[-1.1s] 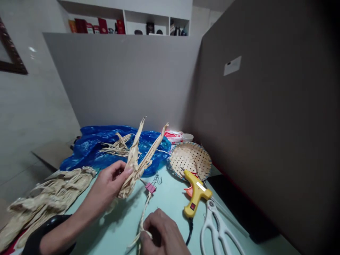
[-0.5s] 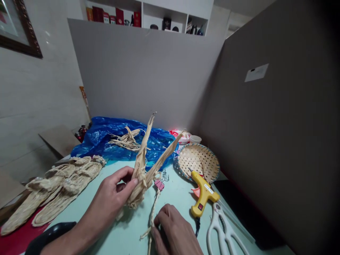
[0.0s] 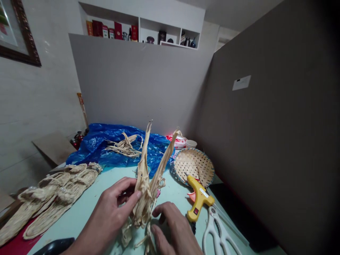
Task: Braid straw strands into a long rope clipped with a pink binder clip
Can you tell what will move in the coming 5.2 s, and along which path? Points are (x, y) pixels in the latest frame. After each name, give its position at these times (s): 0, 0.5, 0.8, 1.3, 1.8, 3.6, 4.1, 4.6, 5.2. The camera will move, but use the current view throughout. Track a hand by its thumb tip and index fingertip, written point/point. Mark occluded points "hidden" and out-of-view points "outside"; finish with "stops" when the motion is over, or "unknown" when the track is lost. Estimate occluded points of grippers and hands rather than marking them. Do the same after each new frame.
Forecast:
dried corn husk bunch: (146, 190) (178, 203) (180, 203) (179, 201) (176, 198) (245, 193) (245, 220) stops
single corn husk strip: hidden hidden hidden hidden hidden (113, 180) (119, 234) outside (116, 236)
left hand: (144, 190)/(147, 190) (170, 200)/(170, 197) (176, 200)/(171, 197) (174, 200)/(171, 197) (175, 205)/(172, 200) (101, 198)/(90, 201) (125, 229)/(125, 232) outside/(138, 234) (140, 214)/(131, 229)
right hand: (156, 229)/(153, 218) (173, 198)/(164, 198) (174, 199)/(165, 199) (175, 200)/(171, 194) (173, 200)/(171, 198) (239, 199)/(249, 195) (177, 209)/(171, 195) (142, 224)/(143, 245) (153, 246)/(160, 254)

